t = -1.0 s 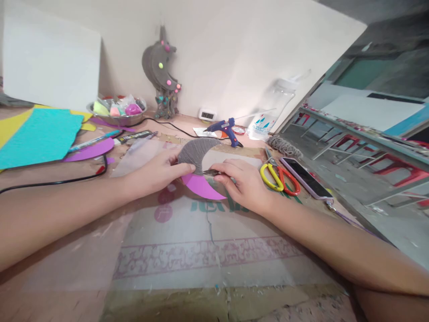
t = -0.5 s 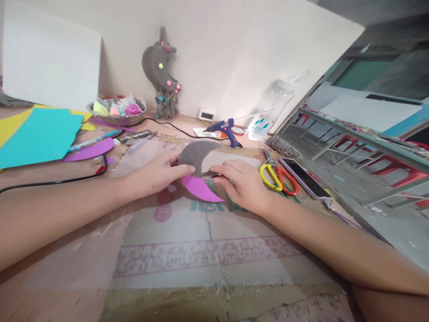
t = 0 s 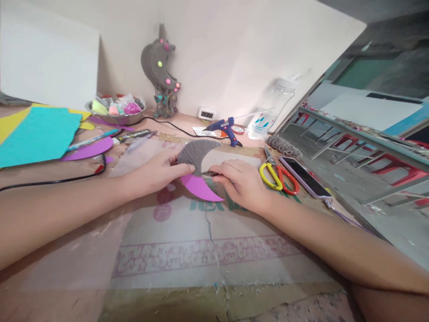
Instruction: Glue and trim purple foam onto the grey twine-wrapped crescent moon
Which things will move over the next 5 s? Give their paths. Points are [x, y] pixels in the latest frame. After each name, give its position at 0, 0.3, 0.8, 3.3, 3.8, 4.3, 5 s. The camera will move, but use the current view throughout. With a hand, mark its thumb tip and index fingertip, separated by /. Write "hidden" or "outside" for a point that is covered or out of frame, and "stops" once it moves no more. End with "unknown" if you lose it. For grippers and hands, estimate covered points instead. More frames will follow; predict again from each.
purple crescent moon partly wrapped in grey twine: [192, 166] [192, 167] [192, 166] [186, 154] [184, 156] [189, 152] [192, 151]
left hand: [196, 169]/[193, 173] [196, 169]/[194, 172] [197, 169]/[194, 172] [188, 154]/[182, 162] [189, 155]/[183, 162] [186, 145]/[188, 159] [190, 148]/[187, 162]

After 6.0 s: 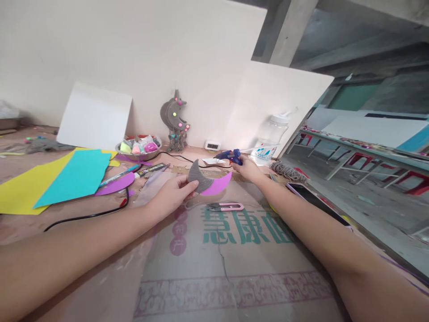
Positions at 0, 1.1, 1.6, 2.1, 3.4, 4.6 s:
blue hot glue gun: [231, 157] [237, 194] [232, 200] [229, 202] [231, 201] [235, 196]
right hand: [231, 164]/[234, 163] [230, 199]/[231, 201] [225, 204]/[229, 205] [223, 206]/[230, 207] [223, 204]/[228, 205] [228, 197]/[226, 195]

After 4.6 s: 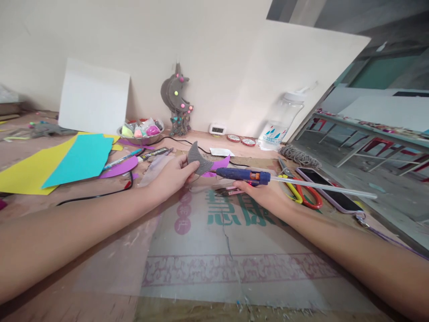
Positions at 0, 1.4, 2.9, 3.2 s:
blue hot glue gun: [244, 175] [248, 169] [251, 170] [262, 144]
right hand: [234, 180]/[232, 178] [237, 174]/[237, 170] [241, 173]/[240, 177] [253, 150]/[248, 157]

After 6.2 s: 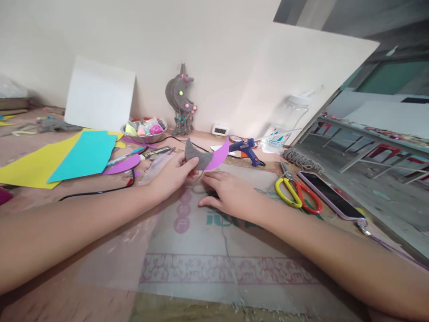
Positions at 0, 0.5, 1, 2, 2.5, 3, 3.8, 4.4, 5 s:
purple crescent moon partly wrapped in grey twine: [205, 161] [205, 164] [208, 168] [214, 175] [216, 177] [217, 177] [212, 174] [211, 170] [212, 166]
left hand: [202, 159]/[201, 165] [201, 161]/[201, 161] [203, 170]/[206, 170] [212, 186]/[210, 177] [212, 186]/[211, 179] [213, 186]/[211, 180] [201, 166]/[206, 168] [200, 168]/[206, 166] [200, 167]/[206, 162]
right hand: [198, 202]/[202, 191] [214, 172]/[214, 175] [235, 168]/[236, 174] [237, 170]/[236, 171] [236, 171]/[233, 172] [237, 170]/[235, 170] [233, 174]/[232, 176] [237, 170]/[237, 161] [223, 184]/[227, 177]

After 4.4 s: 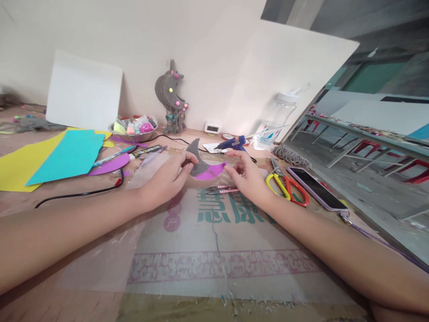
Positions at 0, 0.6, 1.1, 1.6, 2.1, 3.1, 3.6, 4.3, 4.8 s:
purple crescent moon partly wrapped in grey twine: [201, 167] [202, 163] [199, 160] [203, 163] [202, 168] [206, 178] [209, 181] stops
left hand: [190, 165]/[196, 163] [189, 164]/[196, 159] [186, 160]/[192, 156] [190, 164]/[196, 159] [191, 167]/[198, 164] [198, 176]/[205, 177] [200, 188]/[205, 181] [199, 192]/[202, 186] [197, 192]/[202, 185]
right hand: [227, 166]/[228, 158] [214, 181]/[218, 174] [217, 178]/[218, 184] [213, 182]/[217, 180] [220, 174]/[218, 168] [222, 173]/[221, 175] stops

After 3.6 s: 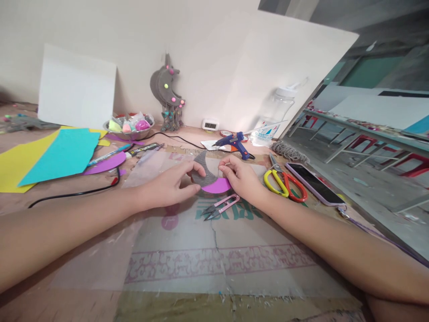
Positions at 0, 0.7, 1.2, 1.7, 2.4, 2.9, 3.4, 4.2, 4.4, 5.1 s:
purple crescent moon partly wrapped in grey twine: [206, 178] [207, 179] [207, 178] [204, 176] [205, 175] [205, 175] [203, 175] [203, 174] [205, 171] [206, 169]
left hand: [198, 185]/[203, 178] [197, 189]/[200, 183] [194, 190]/[200, 182] [193, 185]/[202, 175] [195, 185]/[204, 172] [194, 186]/[204, 174] [196, 185]/[202, 170] [196, 184]/[204, 167] [197, 167]/[200, 160] [201, 178]/[202, 180]
right hand: [222, 167]/[221, 169] [220, 168]/[219, 170] [220, 168]/[218, 170] [211, 179]/[213, 184] [212, 178]/[218, 186] [211, 177]/[219, 186] [210, 178]/[218, 187] [210, 177]/[217, 186] [212, 176]/[217, 184] [214, 173]/[220, 181]

